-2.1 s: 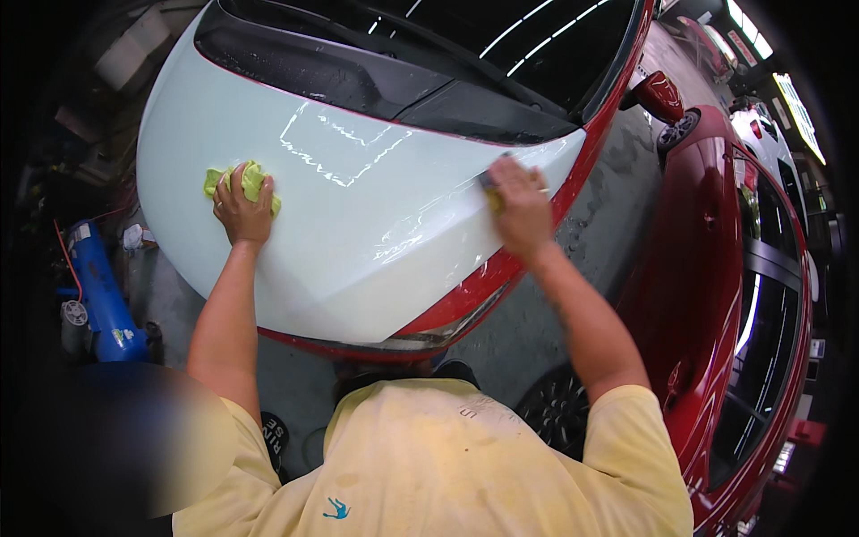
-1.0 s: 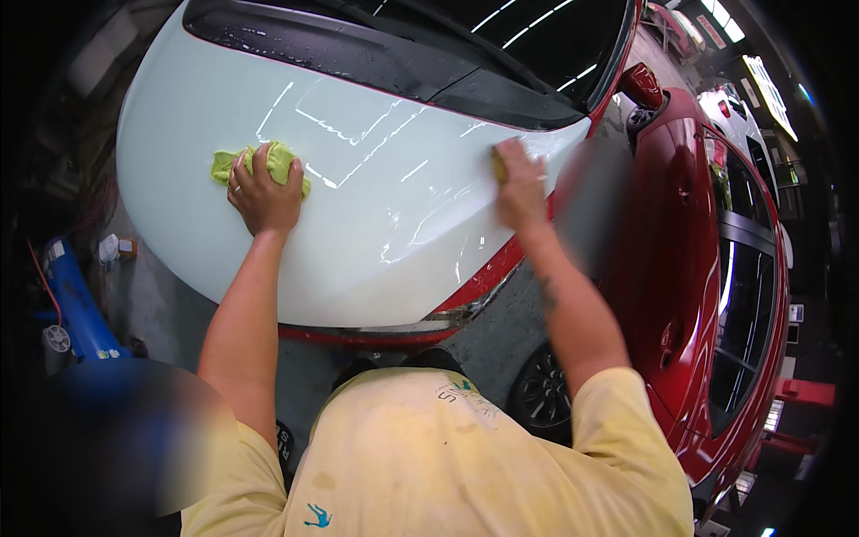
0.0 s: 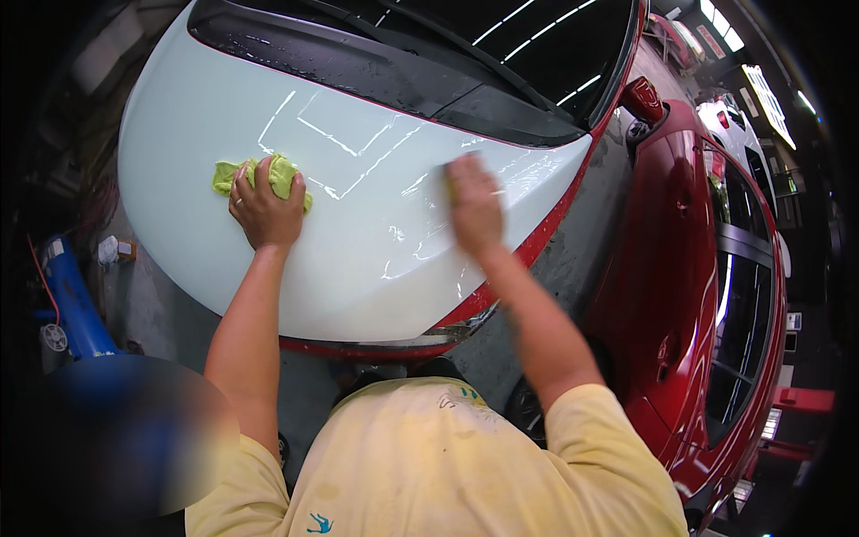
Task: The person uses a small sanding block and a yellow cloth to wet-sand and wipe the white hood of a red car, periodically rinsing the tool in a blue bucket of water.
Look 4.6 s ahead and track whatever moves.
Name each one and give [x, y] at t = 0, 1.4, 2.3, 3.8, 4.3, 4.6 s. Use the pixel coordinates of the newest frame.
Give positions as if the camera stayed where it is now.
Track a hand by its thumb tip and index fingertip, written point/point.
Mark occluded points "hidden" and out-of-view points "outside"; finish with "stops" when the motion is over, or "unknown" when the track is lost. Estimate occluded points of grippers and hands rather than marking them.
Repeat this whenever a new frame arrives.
yellow-green cloth: [266, 179] [262, 179] [223, 209] stops
sanding block with dark sandpaper: [459, 181] [416, 173] [383, 220] [498, 216] [500, 213] [354, 309]
left hand: [295, 178]/[268, 158] [292, 177]/[266, 157] [252, 208]/[223, 191] stops
right hand: [456, 188]/[449, 161] [429, 183]/[422, 154] [389, 231]/[378, 200] [481, 228]/[469, 207] [485, 226]/[477, 201] [379, 308]/[358, 283]

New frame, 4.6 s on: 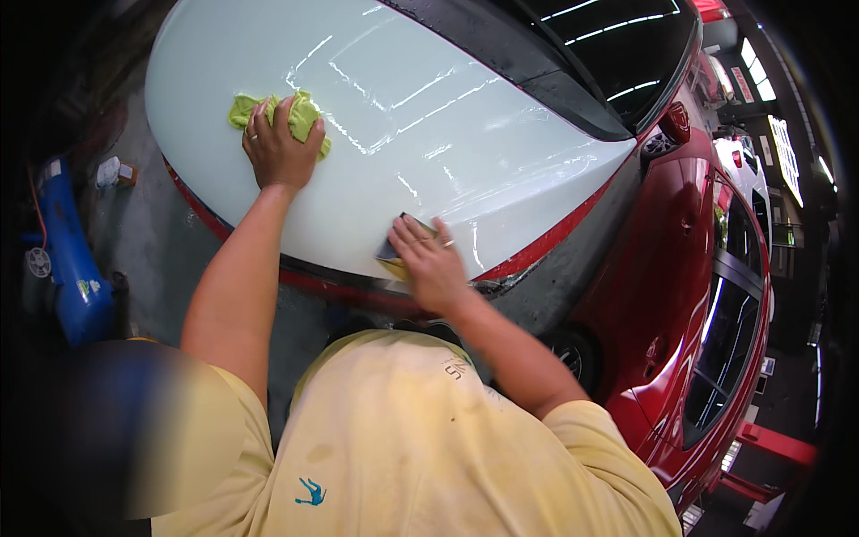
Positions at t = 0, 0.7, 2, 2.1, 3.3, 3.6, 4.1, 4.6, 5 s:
sanding block with dark sandpaper: [401, 248] [606, 171] [626, 157] [620, 162] [401, 189] [506, 138] [560, 171] [541, 181] [502, 201]
left hand: [316, 120]/[290, 95] [307, 125]/[285, 99] [286, 129]/[264, 108] [286, 130]/[264, 108] [303, 128]/[277, 103] [315, 123]/[290, 98] [322, 119]/[295, 95] [321, 122]/[295, 95] [311, 124]/[286, 98]
right hand: [427, 252]/[412, 223] [590, 169]/[594, 153] [626, 160]/[630, 144] [616, 163]/[618, 147] [420, 192]/[408, 160] [485, 156]/[485, 122] [553, 183]/[548, 156] [520, 191]/[518, 164] [494, 211]/[496, 185]

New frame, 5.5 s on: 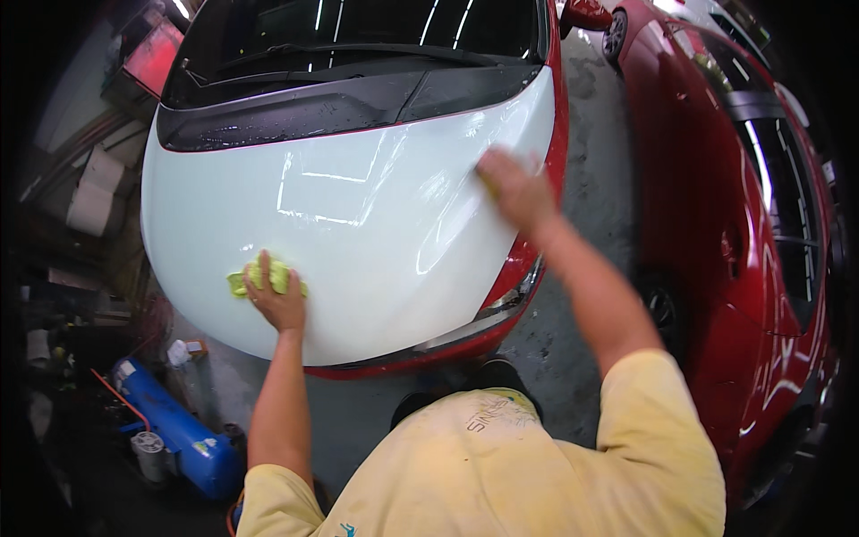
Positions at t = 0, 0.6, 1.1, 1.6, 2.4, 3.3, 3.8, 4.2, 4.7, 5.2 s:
yellow-green cloth: [267, 279] [492, 118] [382, 305] [315, 236] [313, 193] [322, 196] stops
sanding block with dark sandpaper: [491, 177] [550, 203] [520, 351] [458, 383] [309, 347] [397, 348] [400, 347] [404, 339] [422, 333] [410, 299]
left hand: [303, 268]/[276, 248] [496, 162]/[516, 134] [373, 333]/[394, 325] [337, 268]/[332, 247] [330, 219]/[335, 196] stops
right hand: [490, 193]/[477, 175] [549, 204]/[550, 198] [521, 352]/[546, 354] [465, 386]/[476, 383] [282, 338]/[310, 327] [346, 319]/[393, 329] [349, 319]/[398, 334] [362, 313]/[410, 327] [371, 309]/[423, 319] [355, 285]/[405, 286]

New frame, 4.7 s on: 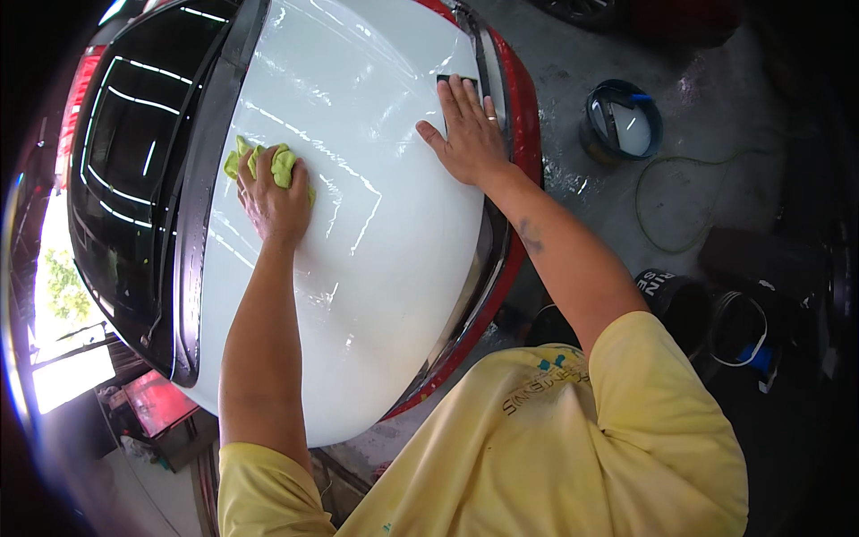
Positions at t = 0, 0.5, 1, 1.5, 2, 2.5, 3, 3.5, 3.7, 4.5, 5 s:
yellow-green cloth: [266, 164] [264, 165] [260, 170] [270, 185] [270, 185] [270, 185] [270, 185] [267, 128] stops
sanding block with dark sandpaper: [459, 97] [412, 94] [461, 242] [572, 175] [538, 189] [534, 177] [446, 273] [447, 74] [464, 179] [442, 98] [428, 79]
left hand: [298, 166]/[277, 151] [299, 165]/[278, 149] [314, 169]/[300, 144] [468, 280]/[457, 231] [473, 209]/[473, 169] [444, 313]/[456, 275] [375, 244]/[351, 205] [311, 129]/[273, 106] [309, 128]/[277, 107] [309, 125]/[279, 105] [311, 121]/[281, 104]
right hand: [417, 148]/[445, 97] [381, 156]/[397, 100] [484, 264]/[469, 243] [581, 179]/[571, 174] [545, 193]/[553, 185] [529, 189]/[522, 168] [432, 289]/[466, 243] [437, 97]/[460, 67] [452, 184]/[469, 135] [431, 127]/[429, 88] [412, 105]/[414, 68]

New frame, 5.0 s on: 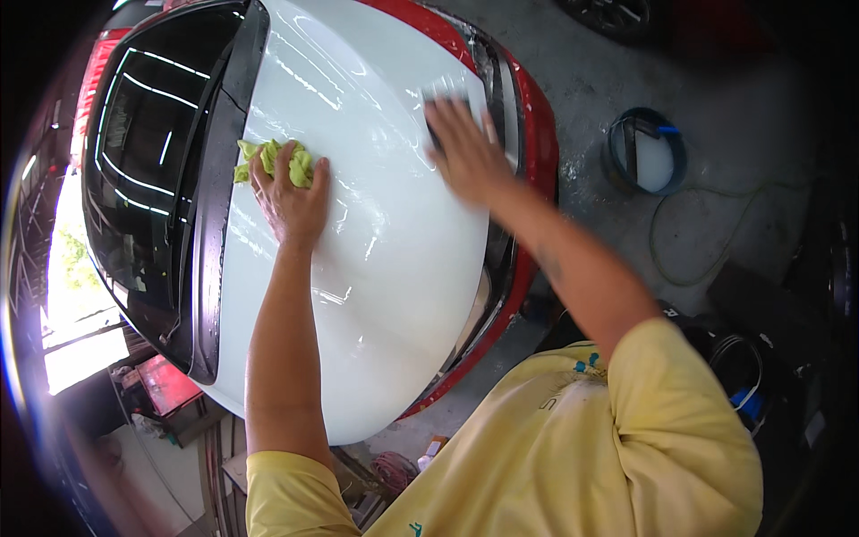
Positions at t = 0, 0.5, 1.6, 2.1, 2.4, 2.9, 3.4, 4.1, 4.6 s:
sanding block with dark sandpaper: [447, 122] [463, 170] [474, 160] [462, 123] [469, 173] [567, 120] [454, 138] [462, 98] [471, 74]
right hand: [428, 151]/[432, 106] [439, 183]/[452, 135] [450, 167]/[467, 124] [444, 144]/[455, 103] [448, 184]/[458, 139] [561, 114]/[560, 109] [466, 167]/[469, 120] [467, 129]/[476, 89] [455, 87]/[460, 54]

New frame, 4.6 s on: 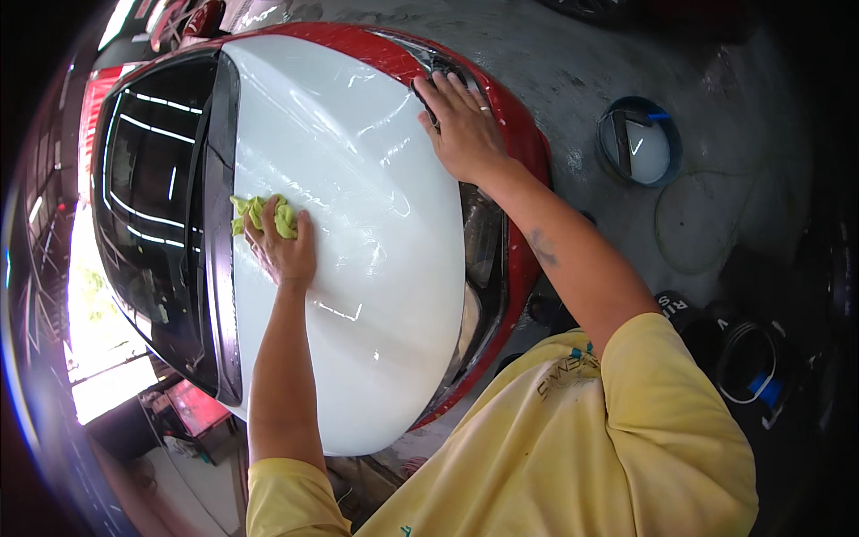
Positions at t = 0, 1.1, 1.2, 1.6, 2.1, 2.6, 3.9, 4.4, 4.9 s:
yellow-green cloth: [266, 216] [266, 211] [264, 218] [263, 211] [276, 103] [266, 143] [276, 172] stops
sanding block with dark sandpaper: [432, 103] [355, 130] [417, 199] [321, 80] [355, 114] [323, 88] [450, 205] [430, 98] [450, 156]
left hand: [302, 214]/[273, 197] [308, 206]/[280, 190] [306, 212]/[279, 196] [303, 206]/[285, 205] [292, 84]/[276, 95] [279, 122]/[262, 136] [297, 171]/[272, 159] stops
right hand: [417, 120]/[418, 83] [361, 164]/[349, 124] [408, 224]/[392, 179] [319, 102]/[315, 71] [356, 146]/[333, 108] [324, 117]/[318, 84] [444, 235]/[437, 186] [421, 125]/[422, 87] [450, 181]/[423, 145]

